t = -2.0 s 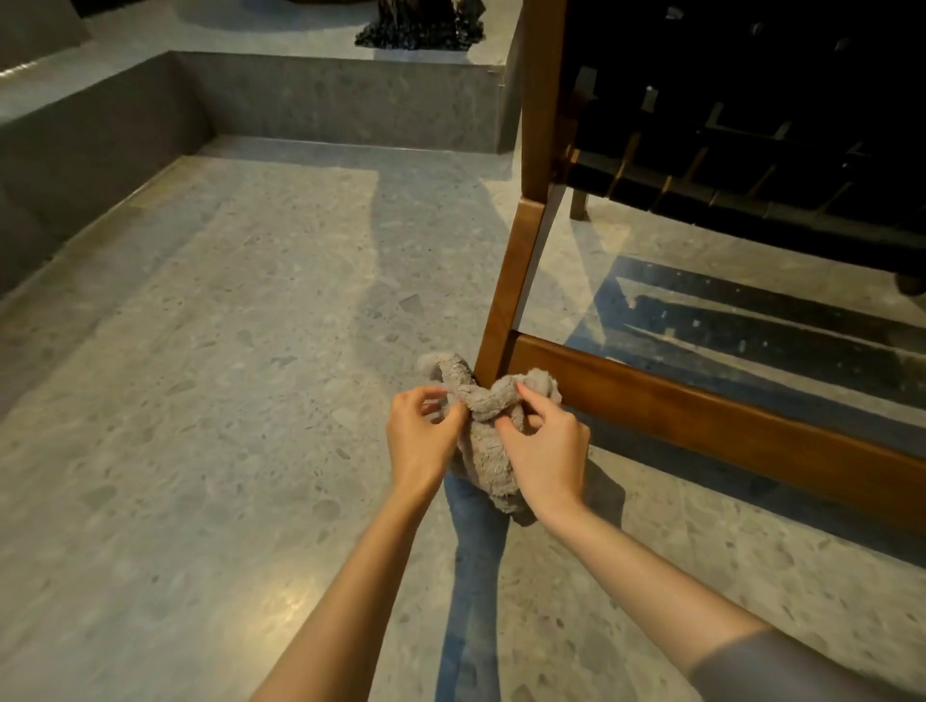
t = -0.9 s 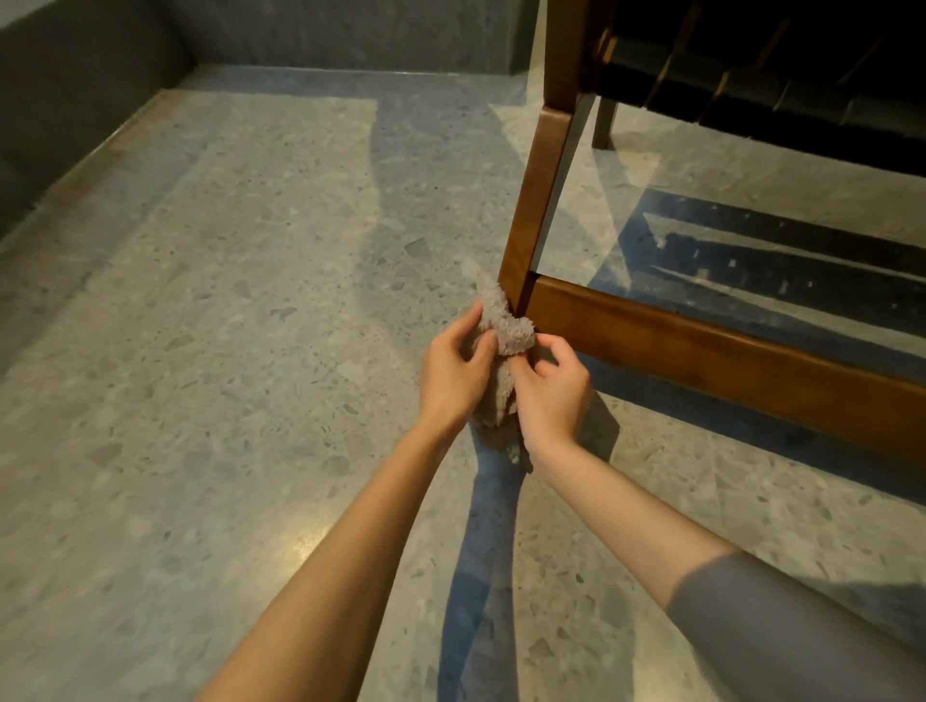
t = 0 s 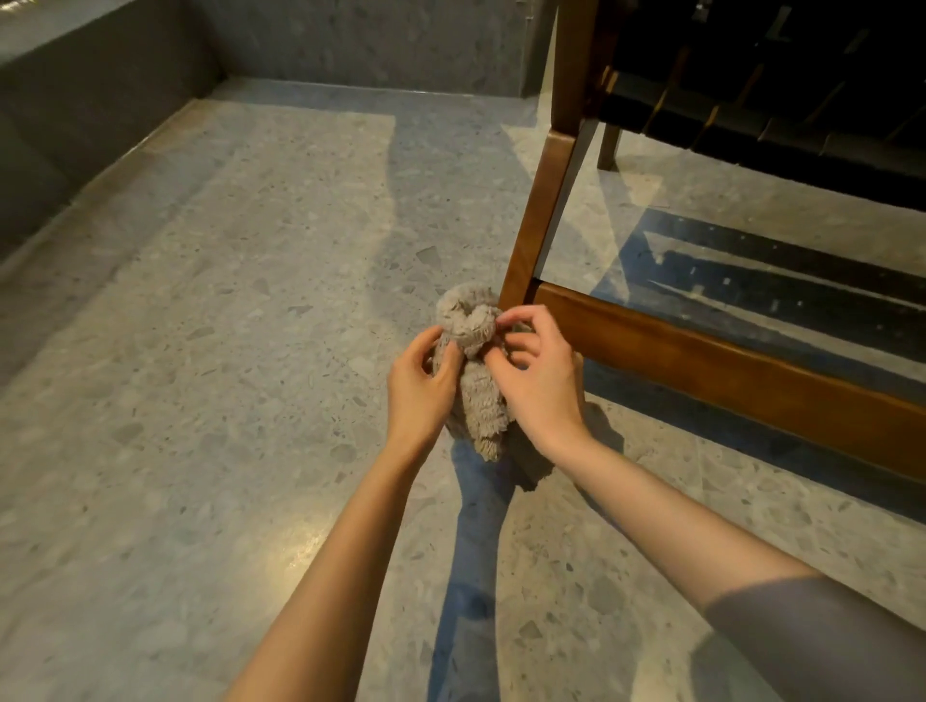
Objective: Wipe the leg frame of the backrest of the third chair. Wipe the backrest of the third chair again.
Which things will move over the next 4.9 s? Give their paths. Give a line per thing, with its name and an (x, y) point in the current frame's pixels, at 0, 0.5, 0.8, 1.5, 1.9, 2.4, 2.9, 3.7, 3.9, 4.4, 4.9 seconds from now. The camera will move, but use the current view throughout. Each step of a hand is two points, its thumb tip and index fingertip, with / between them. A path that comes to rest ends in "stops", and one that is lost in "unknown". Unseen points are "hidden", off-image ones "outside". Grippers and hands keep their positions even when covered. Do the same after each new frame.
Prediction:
grey fluffy cleaning cloth: (475, 369) (407, 331) (179, 128) hidden hidden hidden outside hidden hidden hidden hidden
left hand: (457, 341)/(467, 323) (389, 287)/(382, 290) (149, 75)/(97, 67) unknown
right hand: (485, 347)/(494, 319) (418, 293)/(431, 279) (257, 46)/(245, 29) unknown

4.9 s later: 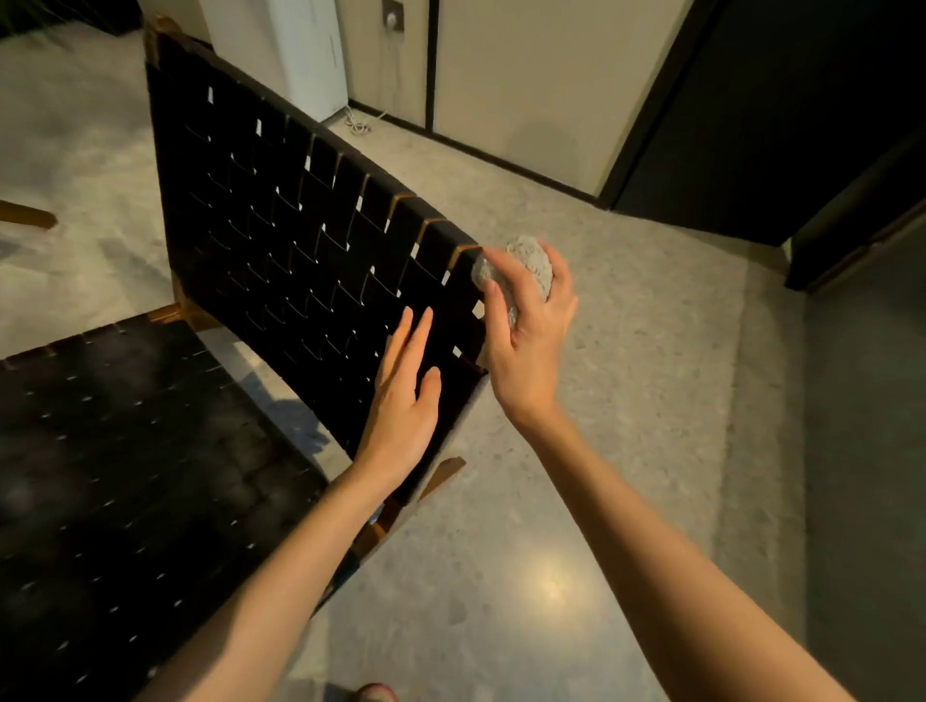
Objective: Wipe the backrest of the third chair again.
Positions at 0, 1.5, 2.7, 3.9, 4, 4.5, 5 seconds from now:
grey fluffy cleaning cloth: (518, 275) (498, 373) (448, 393) (400, 477) (399, 478) (433, 422) (391, 528)
left hand: (437, 363)/(429, 304) (411, 460)/(408, 414) (353, 510)/(341, 464) (328, 557)/(319, 517) (327, 566)/(315, 526) (360, 565)/(347, 524) (360, 549)/(348, 520)
right hand: (491, 280)/(483, 249) (458, 390)/(465, 355) (394, 438)/(381, 422) (370, 506)/(353, 495) (372, 512)/(355, 501) (398, 438)/(376, 423) (391, 527)/(386, 512)

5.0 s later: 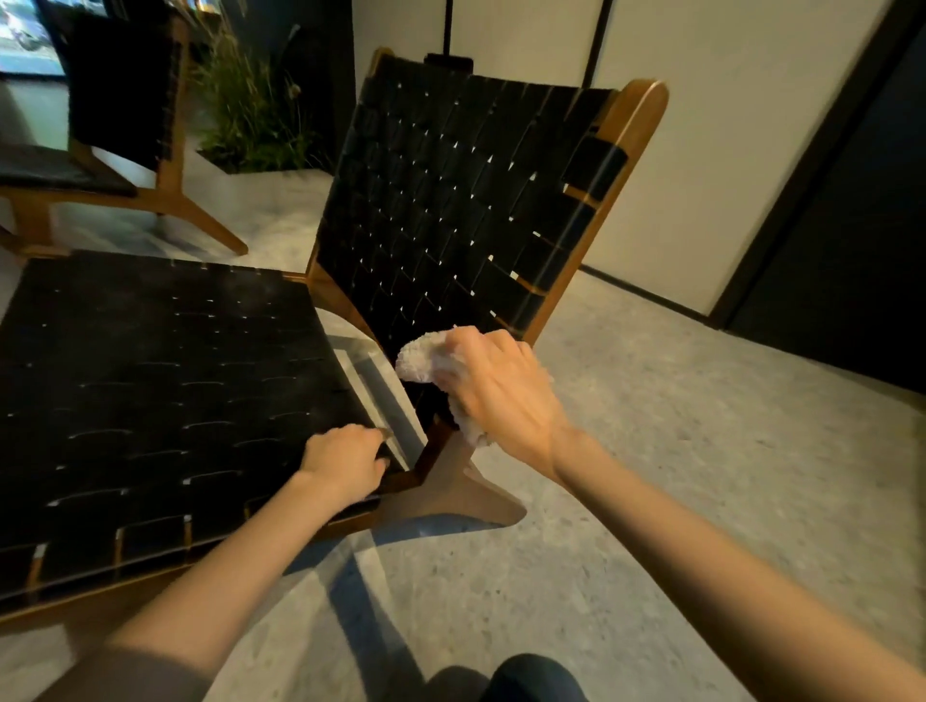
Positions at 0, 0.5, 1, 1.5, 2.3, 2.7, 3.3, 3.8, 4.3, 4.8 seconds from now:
grey fluffy cleaning cloth: (441, 373) (548, 386) (570, 282) (610, 150) (479, 399) (440, 479) (431, 492) (451, 511) (463, 509) (506, 522)
left hand: (390, 453)/(388, 427) (552, 375)/(533, 333) (556, 198)/(548, 197) (622, 139)/(623, 77) (472, 416)/(478, 361) (435, 500)/(439, 443) (420, 508)/(416, 462) (447, 545)/(438, 524) (455, 517)/(447, 506) (500, 523)/(494, 523)
right hand: (442, 370)/(442, 349) (575, 317)/(585, 324) (661, 221)/(652, 222) (644, 120)/(683, 90) (488, 395)/(528, 371) (445, 470)/(472, 443) (452, 484)/(455, 464) (490, 494)/(489, 475) (485, 493)/(471, 464) (516, 511)/(515, 487)

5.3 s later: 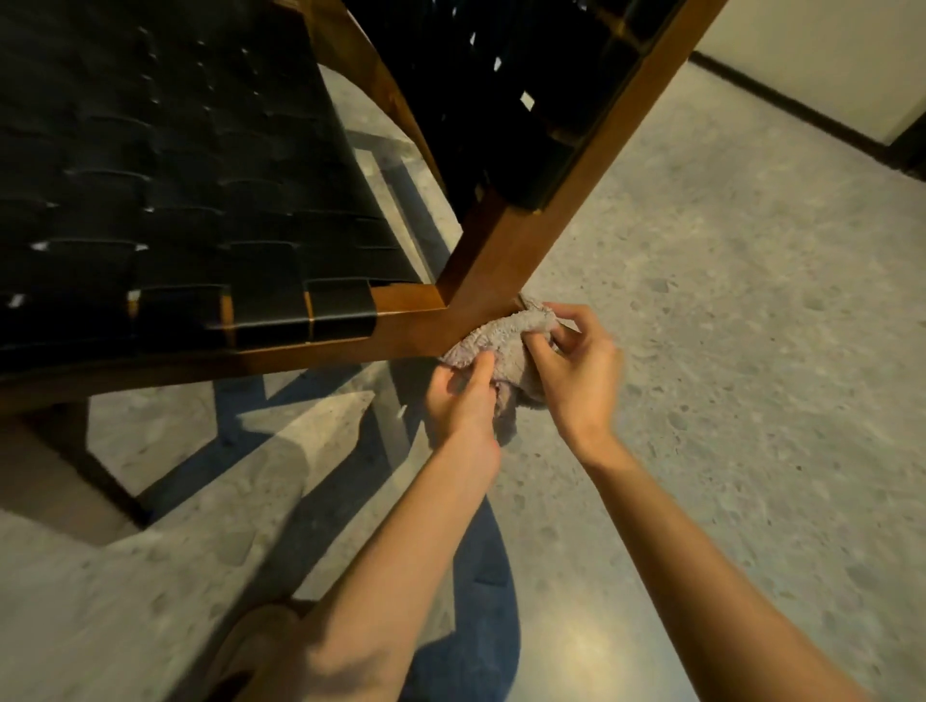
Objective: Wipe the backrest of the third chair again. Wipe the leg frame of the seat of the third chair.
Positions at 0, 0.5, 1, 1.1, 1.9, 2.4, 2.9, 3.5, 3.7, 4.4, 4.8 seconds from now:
grey fluffy cleaning cloth: (506, 350) (399, 293) (322, 341) (322, 337) outside outside outside outside outside (195, 323) (356, 321)
left hand: (489, 353)/(473, 344) (353, 366)/(276, 366) (297, 412)/(231, 348) (261, 402)/(215, 341) outside outside outside outside outside (196, 382)/(100, 277) (354, 366)/(313, 273)
right hand: (531, 330)/(536, 309) (421, 319)/(405, 262) (340, 328)/(315, 276) (341, 330)/(309, 277) outside outside outside outside outside (227, 362)/(231, 239) (396, 355)/(401, 248)

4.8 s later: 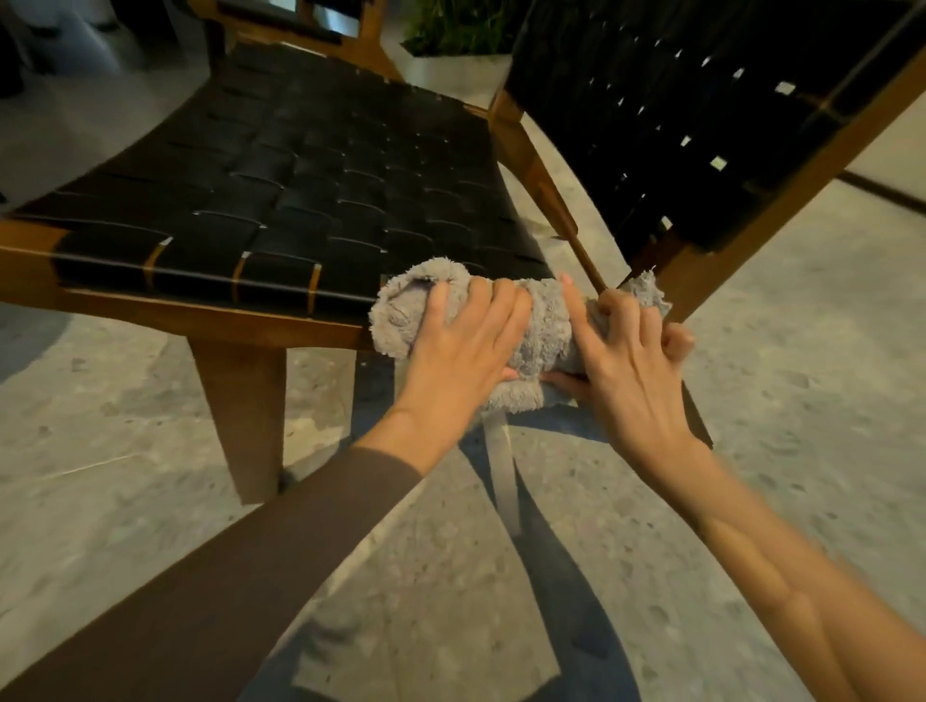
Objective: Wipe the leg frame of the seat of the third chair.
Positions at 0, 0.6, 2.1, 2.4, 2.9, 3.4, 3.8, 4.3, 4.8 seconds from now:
grey fluffy cleaning cloth: (524, 333) (239, 306) (248, 407) (259, 477) (257, 474) (298, 444) (367, 401) (387, 384) (598, 419)
left hand: (510, 374)/(507, 284) (131, 348)/(125, 244) (208, 398)/(212, 360) (229, 474)/(236, 437) (231, 469)/(229, 440) (261, 432)/(222, 445) (318, 401)/(344, 398) (342, 357)/(363, 351) (581, 394)/(575, 369)
right hand: (548, 371)/(574, 277) (310, 325)/(272, 237) (264, 406)/(282, 368) (266, 473)/(283, 437) (264, 475)/(275, 446) (317, 424)/(355, 396) (403, 388)/(391, 381) (417, 386)/(400, 361) (621, 413)/(588, 396)

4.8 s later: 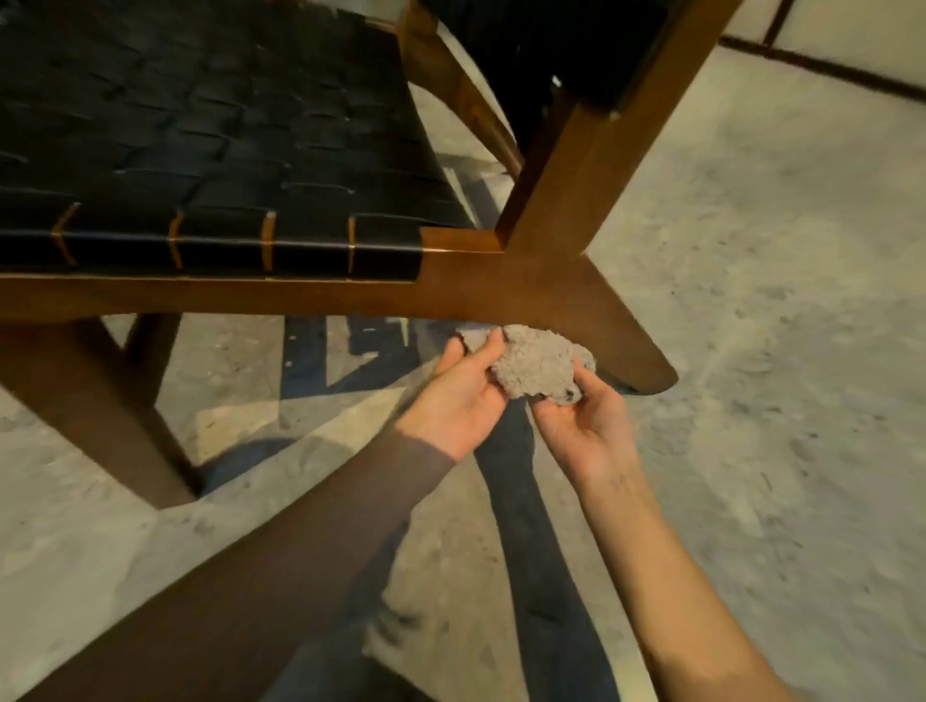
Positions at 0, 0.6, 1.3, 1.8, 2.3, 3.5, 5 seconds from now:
grey fluffy cleaning cloth: (532, 362) (594, 382) (362, 350) outside outside outside hidden
left hand: (506, 335)/(501, 308) (572, 364)/(554, 342) (321, 342)/(338, 328) outside outside outside unknown
right hand: (558, 352)/(522, 338) (610, 389)/(583, 378) (386, 356)/(378, 330) outside outside (89, 407)/(145, 401) unknown

